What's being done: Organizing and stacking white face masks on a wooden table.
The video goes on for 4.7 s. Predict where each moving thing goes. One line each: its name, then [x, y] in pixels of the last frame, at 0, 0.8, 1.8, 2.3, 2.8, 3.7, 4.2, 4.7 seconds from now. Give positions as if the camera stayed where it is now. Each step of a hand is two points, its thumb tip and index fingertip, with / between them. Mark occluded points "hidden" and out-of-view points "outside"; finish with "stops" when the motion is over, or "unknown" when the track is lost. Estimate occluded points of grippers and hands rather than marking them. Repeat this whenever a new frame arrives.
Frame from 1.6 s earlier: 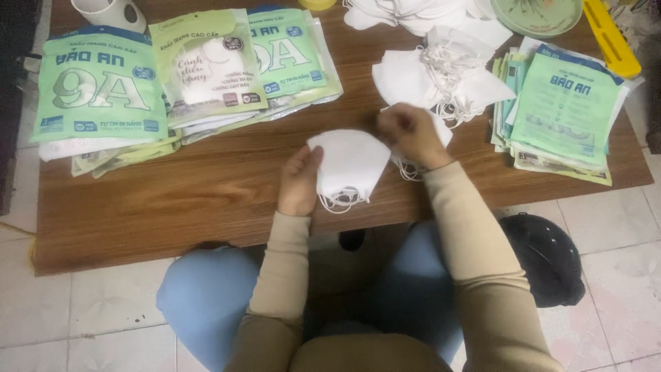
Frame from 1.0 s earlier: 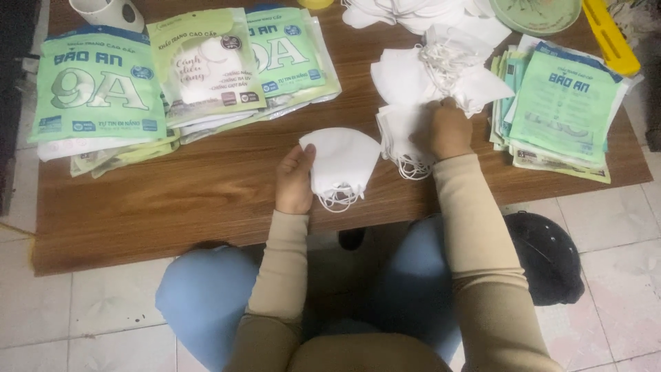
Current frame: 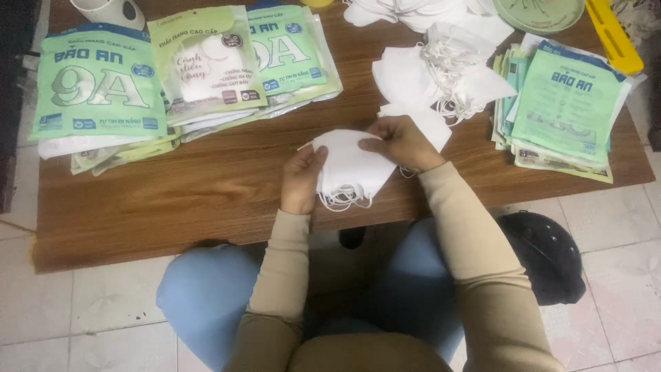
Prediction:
white face mask: [356, 161] [341, 155] [339, 155] hidden hidden hidden hidden hidden
white face mask: [426, 124] [426, 124] [411, 132] [367, 160] [359, 167] [348, 161] stops
left hand: [323, 148]/[324, 145] [310, 145]/[314, 140] [309, 146]/[310, 141] [316, 147]/[319, 141] [325, 151]/[328, 146] [327, 158]/[330, 146] stops
right hand: [364, 145]/[366, 139] [418, 137]/[421, 125] [408, 128]/[414, 118] [367, 150]/[368, 138] [362, 158]/[360, 149] [395, 126]/[393, 114] [411, 137]/[420, 112] [407, 140]/[423, 116]

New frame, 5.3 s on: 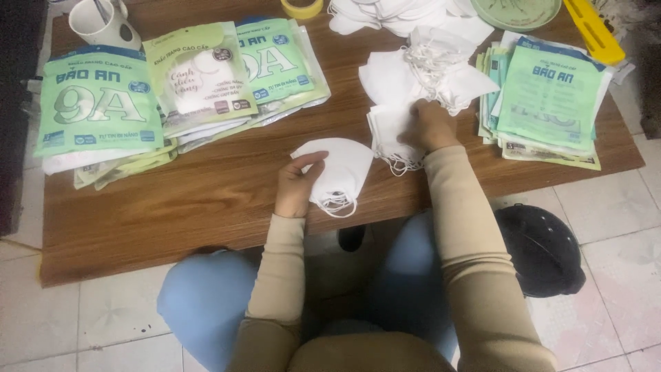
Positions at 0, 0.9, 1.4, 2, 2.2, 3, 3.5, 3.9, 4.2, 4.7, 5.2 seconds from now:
white face mask: [397, 131] [391, 121] [346, 167] [340, 165] [339, 165] hidden hidden hidden hidden hidden hidden
white face mask: hidden hidden [400, 128] [400, 128] [400, 128] [366, 142] [345, 162] [337, 162] stops
white face mask: hidden hidden hidden hidden hidden hidden [401, 126] [401, 126] [401, 126] [401, 126] [388, 118]
left hand: [322, 162]/[322, 152] [320, 158]/[320, 149] [316, 156]/[319, 157] stops
right hand: [398, 139]/[412, 113] [398, 109]/[401, 99] [346, 153]/[346, 143] [400, 140]/[416, 120] [399, 140]/[419, 115] [376, 124]/[378, 116] [355, 141]/[358, 136] [364, 134]/[369, 128] [399, 135]/[413, 116] [400, 137]/[411, 116] [397, 109]/[406, 100]

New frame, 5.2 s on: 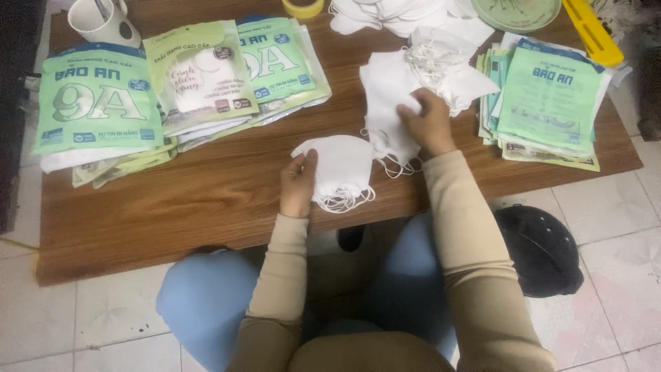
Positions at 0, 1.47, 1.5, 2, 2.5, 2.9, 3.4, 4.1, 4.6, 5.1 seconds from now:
stack of white face masks: [338, 168] [340, 170] [340, 170] [338, 171] [336, 173] [342, 167] [328, 156] [333, 165] stops
white face mask: [393, 116] [338, 165] [338, 164] [338, 166] hidden hidden hidden hidden hidden hidden
white face mask: hidden [388, 131] [388, 131] [386, 121] [360, 144] [347, 159] [328, 148] [333, 157] hidden hidden
white face mask: hidden hidden hidden [397, 141] [397, 141] [397, 141] [397, 141] [390, 105] [361, 147] [342, 162]
left hand: [312, 153]/[316, 155] [316, 153]/[318, 154] [315, 153]/[318, 155] [318, 156]/[319, 155] [313, 153]/[317, 150] [314, 156]/[319, 155] [297, 148]/[302, 140] [304, 154]/[307, 149] [308, 154]/[312, 147] [310, 153]/[316, 149]
right hand: [397, 109]/[406, 99] [395, 136]/[412, 117] [395, 136]/[412, 117] [402, 108]/[405, 98] [373, 128]/[374, 129] [360, 145]/[361, 140] [392, 132]/[400, 121] [404, 96]/[404, 94] [365, 134]/[364, 127] [348, 152]/[350, 145]

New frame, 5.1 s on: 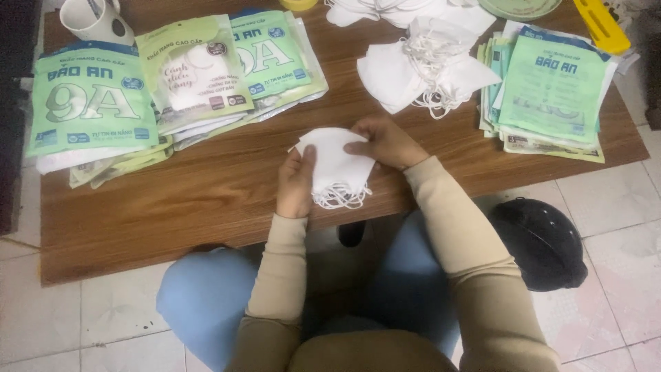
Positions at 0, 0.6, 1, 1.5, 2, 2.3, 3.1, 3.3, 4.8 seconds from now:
stack of white face masks: [335, 164] [321, 156] [284, 154] [320, 158] [331, 167] [334, 169] [337, 167] [336, 167] [331, 169]
bunch of white face masks: hidden hidden [332, 171] [382, 125] [388, 121] stops
white face mask: [337, 158] [322, 151] [321, 152] [321, 153] [329, 162] [326, 165] hidden hidden hidden
white face mask: hidden hidden hidden hidden [397, 112] [385, 107] [337, 162] [336, 162] hidden
white face mask: hidden hidden hidden hidden hidden hidden [391, 108] [391, 108] [344, 166]
left hand: [308, 149]/[314, 145] [292, 144]/[295, 135] [267, 153]/[281, 140] [289, 147]/[290, 141] [312, 160]/[314, 142] [317, 159]/[319, 148] [311, 151]/[314, 152] [311, 151]/[313, 152] [300, 153]/[307, 152]
right hand: [347, 147]/[349, 140] [353, 110]/[348, 108] [318, 169]/[335, 130] [391, 125]/[398, 96] [411, 108]/[417, 87] [394, 101]/[396, 94] [371, 121]/[367, 112] [404, 110]/[407, 89] [357, 143]/[358, 133]

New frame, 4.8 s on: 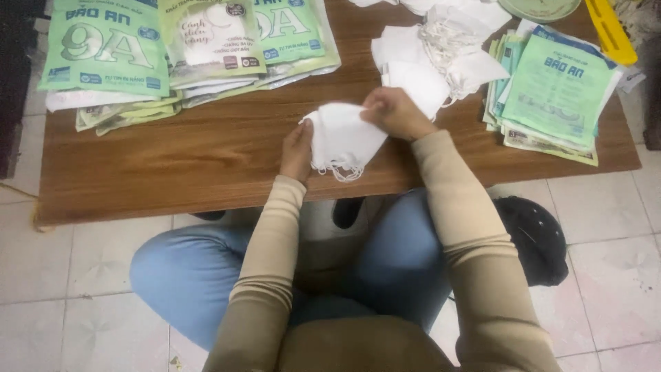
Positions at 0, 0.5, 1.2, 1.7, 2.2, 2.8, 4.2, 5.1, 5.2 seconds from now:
stack of white face masks: [335, 143] [330, 140] [319, 137] [319, 141] [310, 129] [335, 174] [358, 147] [366, 143] [365, 141]
white face mask: [350, 134] [325, 133] [305, 127] hidden hidden hidden hidden hidden hidden
white face mask: [415, 86] [415, 86] [362, 78] [317, 134] [309, 123] [336, 169] hidden hidden hidden
white face mask: hidden hidden hidden [354, 63] [354, 63] [354, 63] [368, 138] stops
left hand: [305, 122]/[312, 123] [307, 120]/[309, 119] [297, 119]/[303, 119] [304, 117]/[306, 118] [294, 105]/[296, 105] [319, 151]/[318, 154] [333, 124]/[338, 122] [346, 140]/[349, 125] [350, 138]/[348, 122]
right hand: [363, 118]/[365, 108] [403, 87]/[417, 61] [394, 67]/[399, 62] [337, 126]/[343, 123] [338, 112]/[344, 116] [406, 116]/[409, 109] [379, 122]/[378, 114] [431, 92]/[430, 81] [426, 108]/[432, 84]

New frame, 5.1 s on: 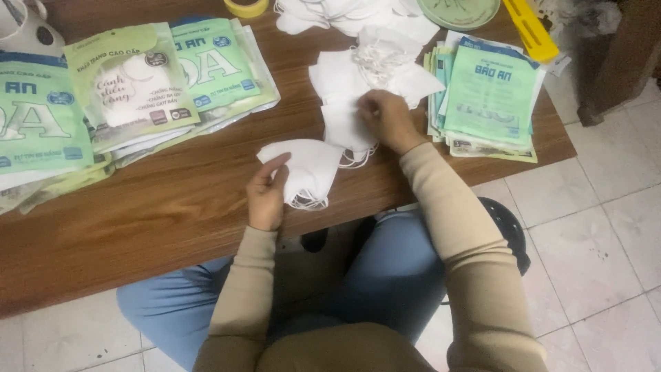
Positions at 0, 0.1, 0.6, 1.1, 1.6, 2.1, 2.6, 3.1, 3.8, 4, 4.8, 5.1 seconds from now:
white face mask: [347, 124] [347, 124] [347, 124] [349, 117] [306, 166] [305, 166] [305, 167] [304, 167] hidden hidden hidden hidden
white face mask: hidden hidden hidden hidden [344, 120] [344, 120] [344, 120] [347, 117] [304, 168] stops
white face mask: hidden hidden hidden hidden hidden hidden hidden hidden [352, 114] [352, 114] [344, 125] [347, 117]
right hand: [362, 111]/[359, 102] [360, 127]/[363, 103] [363, 129]/[366, 109] [372, 98]/[370, 92] [321, 150]/[320, 146] [362, 128]/[365, 109] [361, 130]/[366, 111] [361, 103]/[363, 94] [313, 154]/[318, 149] [318, 149]/[317, 146] [366, 123]/[366, 107] [373, 94]/[375, 87]

